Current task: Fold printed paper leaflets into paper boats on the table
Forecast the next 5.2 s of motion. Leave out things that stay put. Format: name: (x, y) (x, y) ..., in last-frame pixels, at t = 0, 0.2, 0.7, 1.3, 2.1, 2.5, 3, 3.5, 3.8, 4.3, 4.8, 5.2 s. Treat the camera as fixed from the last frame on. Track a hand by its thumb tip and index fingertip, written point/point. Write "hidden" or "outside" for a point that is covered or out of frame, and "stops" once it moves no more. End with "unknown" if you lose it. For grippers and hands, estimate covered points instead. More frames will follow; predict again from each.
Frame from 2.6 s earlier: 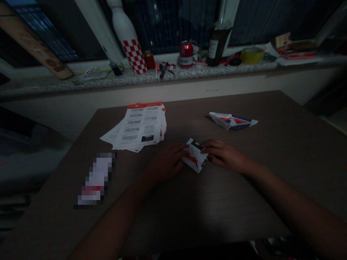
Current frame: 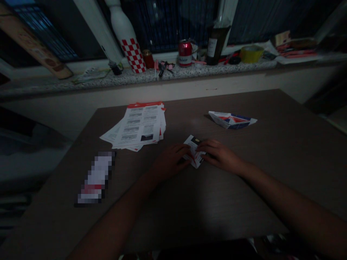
partly folded printed leaflet: (194, 152) (194, 151) (193, 151) (193, 151) (194, 151) (194, 151) (193, 151) (194, 151) (193, 152) (193, 148) (194, 144) (194, 151)
left hand: (189, 162)/(192, 155) (188, 162)/(191, 156) (189, 161)/(190, 155) (188, 162)/(190, 156) (188, 162)/(190, 154) (187, 162)/(190, 153) (188, 162)/(190, 154) (187, 163)/(193, 157) (188, 163)/(193, 157) (185, 159)/(191, 152) (179, 147)/(182, 141) (181, 149)/(183, 141)
right hand: (203, 157)/(195, 153) (203, 157)/(196, 153) (197, 159)/(193, 156) (196, 157)/(196, 154) (202, 164)/(195, 160) (203, 165)/(194, 161) (203, 166)/(195, 162) (204, 165)/(196, 159) (203, 165)/(196, 159) (204, 158)/(196, 155) (209, 148)/(203, 141) (205, 148)/(200, 142)

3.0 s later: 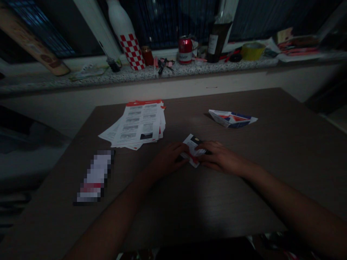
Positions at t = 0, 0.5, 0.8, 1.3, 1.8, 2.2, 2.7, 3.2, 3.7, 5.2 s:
partly folded printed leaflet: (193, 150) (193, 150) (193, 150) (192, 147) (194, 143) (193, 150) (193, 154) (194, 159) (191, 145) (192, 146)
left hand: (187, 160)/(190, 152) (187, 161)/(193, 156) (188, 162)/(192, 156) (185, 158)/(190, 151) (178, 146)/(182, 140) (180, 148)/(182, 140) (182, 151)/(186, 144) (183, 153)/(188, 147) (182, 151)/(182, 146) (184, 155)/(186, 152)
right hand: (203, 165)/(195, 161) (203, 164)/(196, 158) (202, 164)/(196, 158) (204, 157)/(195, 153) (208, 146)/(203, 140) (205, 147)/(200, 141) (203, 149)/(198, 146) (203, 149)/(198, 148) (198, 164)/(189, 154) (198, 159)/(189, 154)

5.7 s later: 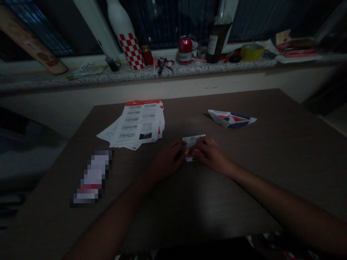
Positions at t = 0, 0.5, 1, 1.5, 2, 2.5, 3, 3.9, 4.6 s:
left hand: (185, 155)/(185, 155) (186, 155)/(186, 155) (185, 155)/(186, 155) (186, 154)/(187, 154) (185, 154)/(186, 155) (185, 154)/(186, 155) (185, 155)/(186, 154) (189, 163)/(195, 150) (194, 166)/(196, 151)
right hand: (194, 154)/(190, 151) (193, 153)/(195, 153) (193, 155)/(192, 153) (192, 153)/(194, 157) (191, 154)/(193, 154) (193, 157)/(191, 156) (197, 160)/(191, 158) (201, 154)/(195, 140) (196, 155)/(190, 140)

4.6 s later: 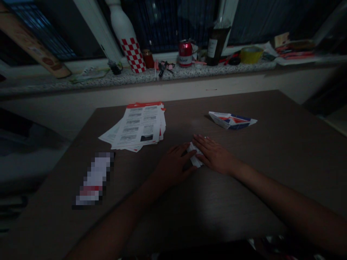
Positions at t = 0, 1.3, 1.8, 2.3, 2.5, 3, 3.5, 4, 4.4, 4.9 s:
partly folded printed leaflet: (195, 153) (199, 151) (201, 151) (202, 151) (202, 152) (202, 151) (202, 152) (201, 150) (197, 150) (197, 149)
left hand: (195, 168)/(197, 152) (194, 157)/(195, 144) (194, 157)/(195, 144) (192, 157)/(195, 144) (196, 160)/(196, 145) (197, 162)/(196, 145) (197, 163)/(196, 145) (198, 162)/(195, 145) (193, 160)/(189, 146) (187, 157)/(191, 149)
right hand: (196, 156)/(191, 142) (201, 152)/(201, 134) (206, 152)/(202, 134) (213, 154)/(205, 139) (213, 156)/(205, 139) (213, 152)/(204, 139) (216, 160)/(205, 139) (214, 162)/(205, 142) (209, 159)/(202, 152) (210, 154)/(203, 151)

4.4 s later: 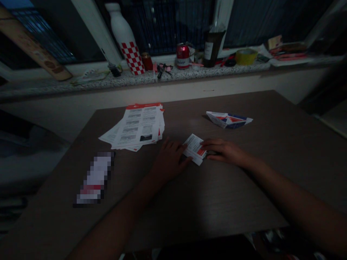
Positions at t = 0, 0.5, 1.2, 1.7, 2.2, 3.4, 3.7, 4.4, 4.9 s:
left hand: (191, 159)/(188, 146) (185, 156)/(189, 149) (181, 145)/(182, 143) (182, 148)/(184, 143) (190, 160)/(195, 148) (188, 155)/(188, 145) (185, 155)/(185, 146) (190, 165)/(194, 156) (191, 166)/(197, 160)
right hand: (207, 158)/(200, 151) (208, 152)/(201, 150) (209, 144)/(205, 140) (204, 147)/(199, 142) (201, 150)/(196, 145) (203, 158)/(196, 142) (204, 154)/(197, 143) (204, 154)/(197, 141) (204, 158)/(196, 151)

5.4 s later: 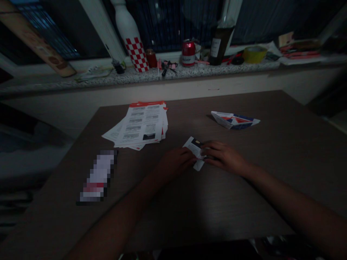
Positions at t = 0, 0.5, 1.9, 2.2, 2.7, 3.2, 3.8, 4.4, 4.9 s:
partly folded printed leaflet: (195, 153) (197, 153) (198, 152) (199, 154) (198, 158) (198, 161) (200, 160) stops
left hand: (194, 160)/(196, 160) (187, 156)/(188, 155) (185, 151)/(184, 150) (186, 151)/(186, 149) (191, 152)/(190, 148) (191, 151)/(191, 148) (189, 149)/(189, 146) (184, 146)/(186, 145) (180, 144)/(186, 143)
right hand: (206, 160)/(200, 157) (207, 151)/(206, 154) (196, 143)/(193, 136) (197, 145)/(194, 138) (199, 148)/(201, 139) (201, 148)/(203, 147) (206, 145)/(206, 146) stops

